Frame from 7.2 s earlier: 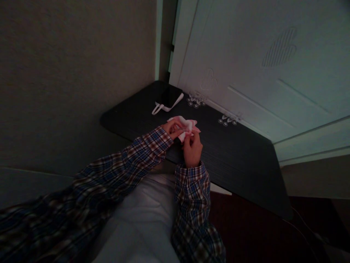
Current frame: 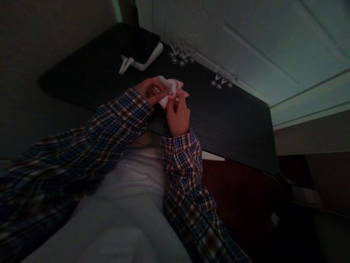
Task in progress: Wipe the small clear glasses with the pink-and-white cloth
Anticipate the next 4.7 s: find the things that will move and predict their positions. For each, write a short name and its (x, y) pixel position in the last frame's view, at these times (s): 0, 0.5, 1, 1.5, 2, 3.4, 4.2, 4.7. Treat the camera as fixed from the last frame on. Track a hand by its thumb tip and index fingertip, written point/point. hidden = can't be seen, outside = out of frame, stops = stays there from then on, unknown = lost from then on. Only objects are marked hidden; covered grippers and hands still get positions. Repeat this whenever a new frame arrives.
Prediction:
left hand: (168, 96)/(162, 92) (169, 95)/(161, 91) (167, 94)/(162, 93) (167, 95)/(162, 94) (169, 99)/(165, 98) (168, 99)/(163, 95) (167, 98)/(165, 101) (169, 102)/(164, 100)

